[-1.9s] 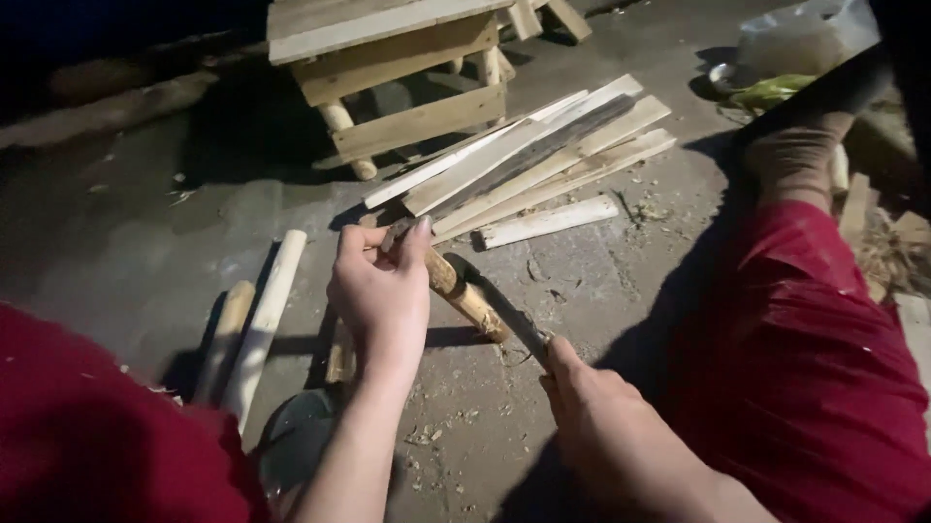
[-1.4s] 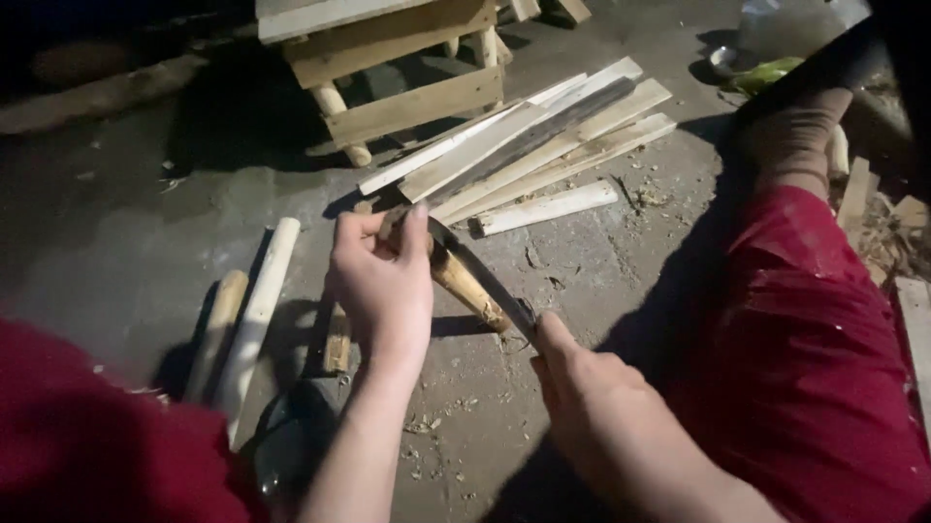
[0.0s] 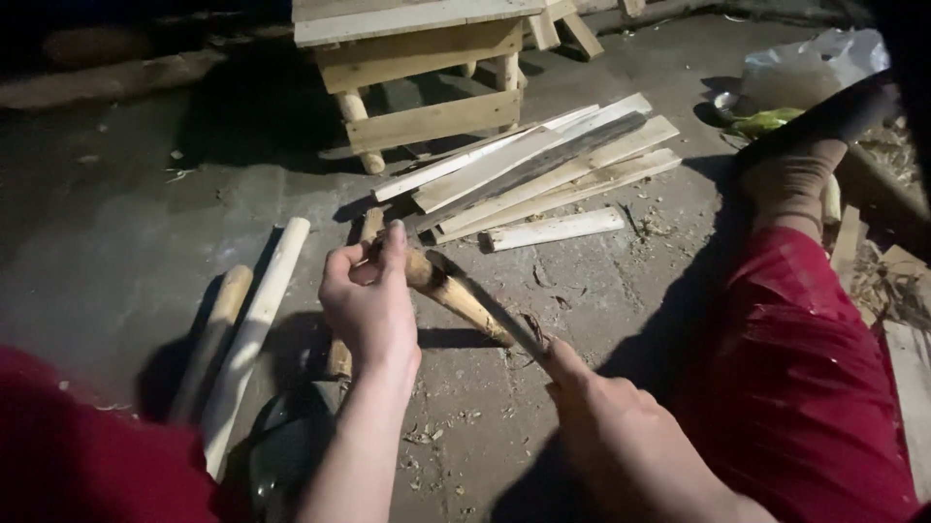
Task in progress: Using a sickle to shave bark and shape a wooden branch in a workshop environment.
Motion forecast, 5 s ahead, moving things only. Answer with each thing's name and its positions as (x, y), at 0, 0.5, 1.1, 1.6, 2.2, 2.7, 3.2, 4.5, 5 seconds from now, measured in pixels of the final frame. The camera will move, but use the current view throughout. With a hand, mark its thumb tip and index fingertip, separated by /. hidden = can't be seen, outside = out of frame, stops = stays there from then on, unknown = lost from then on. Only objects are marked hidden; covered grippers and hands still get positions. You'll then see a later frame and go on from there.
curved sickle: (505, 317) (509, 312) (517, 318) (537, 336) (526, 331) (550, 341) (536, 332) (516, 336) (527, 332)
left hand: (395, 229)/(384, 249) (404, 227)/(383, 246) (403, 226)/(387, 245) (413, 228)/(399, 249) (409, 226)/(391, 243) (413, 227)/(399, 243) (421, 234)/(409, 239) (388, 245)/(371, 266) (424, 242)/(416, 255)
right hand: (556, 404)/(547, 369) (556, 391)/(558, 371) (586, 410)/(580, 350) (590, 414)/(581, 394) (581, 416)/(589, 365) (608, 414)/(635, 396) (596, 423)/(584, 376) (559, 417)/(555, 377) (562, 410)/(573, 394)

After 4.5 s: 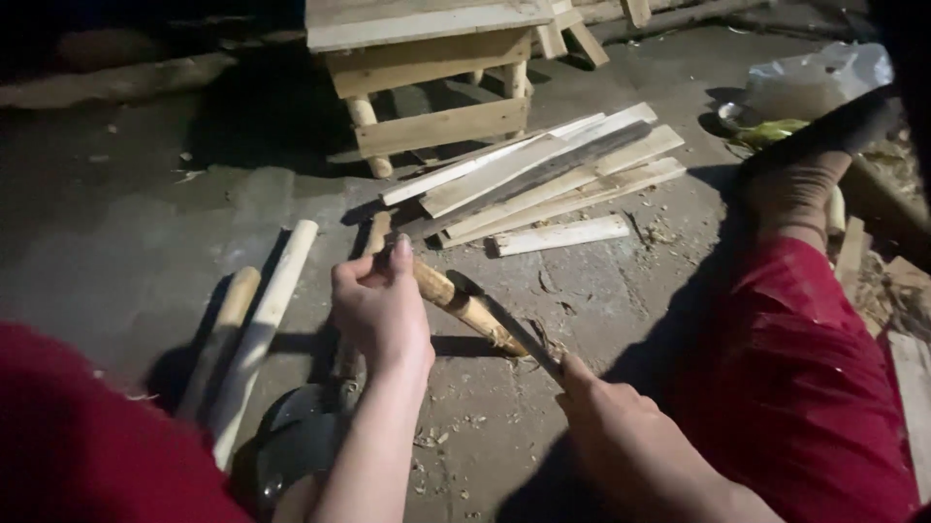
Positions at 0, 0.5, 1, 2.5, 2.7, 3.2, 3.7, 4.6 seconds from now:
short wooden branch: (457, 301) (464, 297) (456, 247) (423, 193) (418, 176) (442, 98) (498, 136) (438, 137)
curved sickle: (524, 337) (534, 333) (565, 341) (544, 380) (543, 374) (536, 384) (519, 406) (542, 372)
left hand: (400, 246)/(383, 266) (435, 243)/(427, 256) (439, 197)/(411, 218) (263, 217)/(320, 215) (253, 197)/(305, 213) (319, 80)/(352, 120) (411, 115)/(427, 150) (293, 114)/(346, 135)
right hand: (566, 416)/(562, 377) (569, 410)/(579, 394) (637, 436)/(608, 392) (601, 418)/(602, 404) (598, 420)/(593, 391) (616, 264)/(642, 244) (676, 377)/(641, 394) (552, 404)/(555, 400)

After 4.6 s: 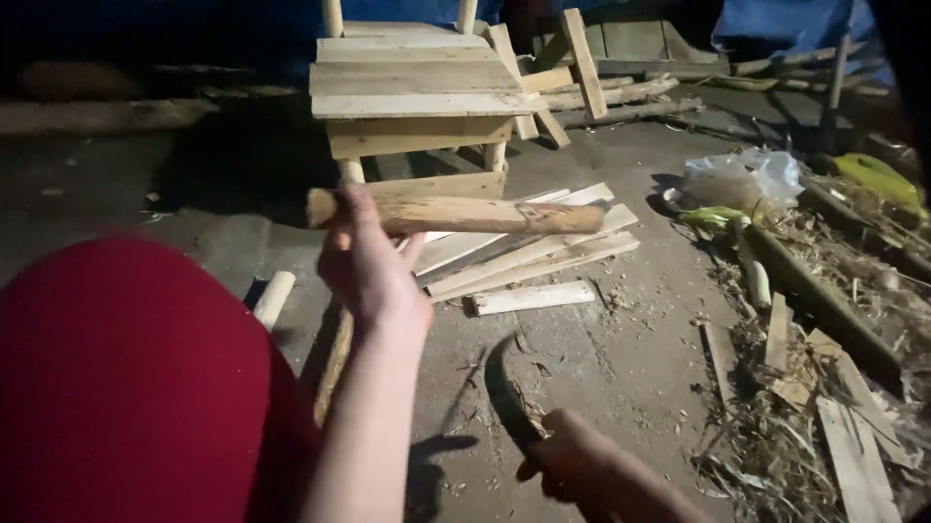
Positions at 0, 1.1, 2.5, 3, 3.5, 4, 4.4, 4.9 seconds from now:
short wooden branch: (455, 214) (479, 243) (467, 247) (508, 249) (465, 232) (527, 265) (529, 250) (462, 225)
curved sickle: (516, 421) (615, 248) (619, 253) (603, 251) (677, 242) (602, 257) (600, 262) (670, 248)
left hand: (339, 189)/(368, 203) (372, 212)/(396, 235) (467, 239)/(409, 229) (506, 246)/(444, 247) (459, 222)/(394, 225) (543, 259)/(491, 245) (552, 248)/(504, 237) (463, 222)/(394, 222)
right hand: (530, 452)/(531, 449) (655, 277)/(642, 307) (651, 304)/(612, 303) (650, 294)/(608, 264) (709, 285)/(665, 282) (651, 303)/(604, 277) (644, 312)/(600, 319) (708, 287)/(657, 268)

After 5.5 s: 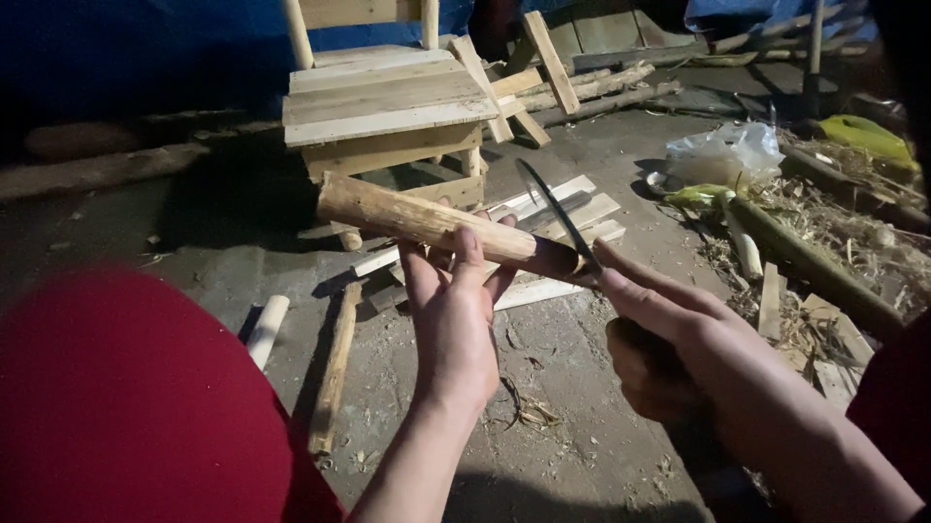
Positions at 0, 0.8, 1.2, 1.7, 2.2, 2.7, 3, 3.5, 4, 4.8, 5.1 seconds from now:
short wooden branch: (463, 234) (419, 235) (481, 264) (477, 265) (473, 257) (423, 251) (456, 261) (434, 262) (436, 247) (488, 276) (467, 268)
curved sickle: (576, 238) (627, 236) (566, 248) (559, 257) (558, 261) (564, 249) (550, 255) (594, 254) (562, 258) (537, 270) (561, 264)
left hand: (465, 238)/(425, 203) (399, 212)/(363, 208) (460, 231)/(429, 244) (481, 232)/(457, 253) (471, 219)/(440, 229) (420, 211)/(383, 225) (446, 221)/(418, 240) (426, 221)/(396, 234) (430, 231)/(389, 225) (484, 260)/(414, 260) (456, 255)/(421, 249)
right hand: (615, 275)/(567, 256) (660, 271)/(631, 296) (607, 282)/(573, 244) (595, 302)/(562, 277) (604, 305)/(572, 296) (608, 292)/(574, 260) (588, 300)/(563, 258) (623, 296)/(589, 291) (602, 294)/(578, 317) (564, 319)/(537, 296) (590, 312)/(558, 300)

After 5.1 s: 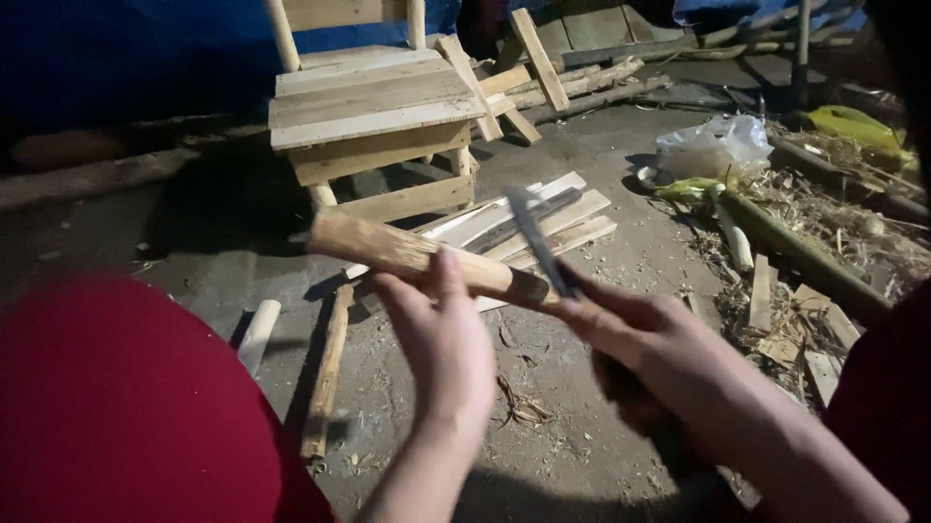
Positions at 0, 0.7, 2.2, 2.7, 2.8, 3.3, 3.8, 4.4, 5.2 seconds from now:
short wooden branch: (454, 267) (446, 259) (500, 269) (499, 263) (499, 264) (487, 253) (532, 263) (494, 251) (511, 257)
curved sickle: (547, 261) (546, 257) (539, 257) (544, 252) (544, 252) (577, 240) (565, 247) (619, 237) (580, 241)
left hand: (441, 254)/(408, 250) (421, 258)/(408, 247) (505, 275)/(454, 228) (504, 272)/(471, 229) (499, 274)/(461, 228) (492, 257)/(471, 217) (527, 283)/(506, 233) (498, 257)/(479, 230) (502, 279)/(490, 234)
right hand: (576, 308)/(545, 297) (576, 298)/(563, 258) (580, 281)/(523, 264) (588, 285)/(531, 277) (587, 289)/(538, 264) (632, 271)/(559, 262) (618, 270)/(604, 307) (653, 262)/(636, 293) (630, 273)/(640, 338)

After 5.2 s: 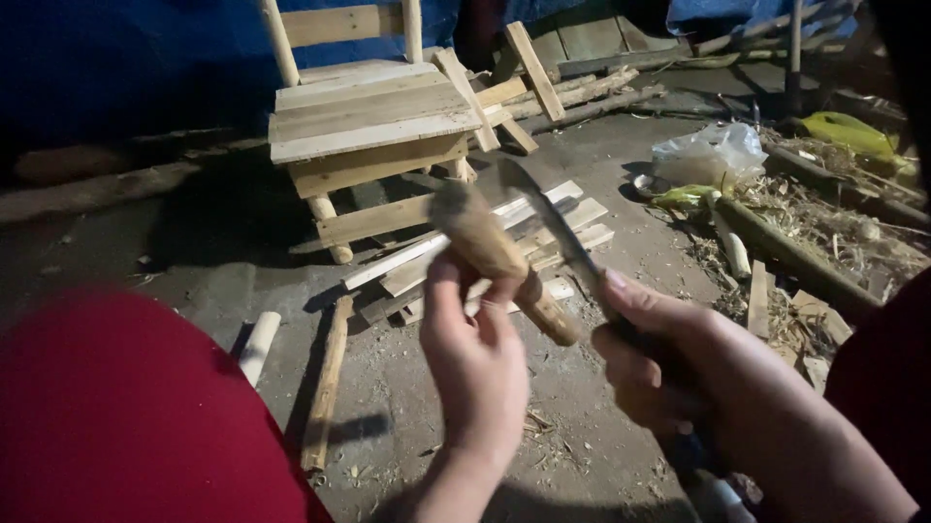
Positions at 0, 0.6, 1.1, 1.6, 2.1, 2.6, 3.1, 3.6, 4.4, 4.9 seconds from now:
short wooden branch: (506, 266) (409, 225) (382, 189) (373, 225) (350, 219) (355, 235) (371, 257) (386, 259) (453, 301) (430, 287)
curved sickle: (573, 250) (523, 277) (535, 272) (519, 302) (525, 329) (551, 352) (516, 331) (510, 330) (560, 322) (533, 339)
left hand: (497, 288)/(485, 244) (395, 211)/(368, 200) (387, 128)/(366, 133) (348, 149)/(317, 141) (319, 143)/(271, 131) (320, 162)/(286, 148) (335, 191)/(292, 188) (342, 194)/(306, 198) (421, 216)/(403, 236) (397, 199)/(366, 214)
right hand: (622, 281)/(633, 345) (543, 338)/(524, 358) (566, 350)/(567, 367) (566, 391)/(572, 396) (565, 412)/(575, 413) (578, 422)/(586, 411) (561, 424)/(574, 422) (560, 425)/(572, 425) (599, 396)/(604, 398) (582, 416)/(593, 410)

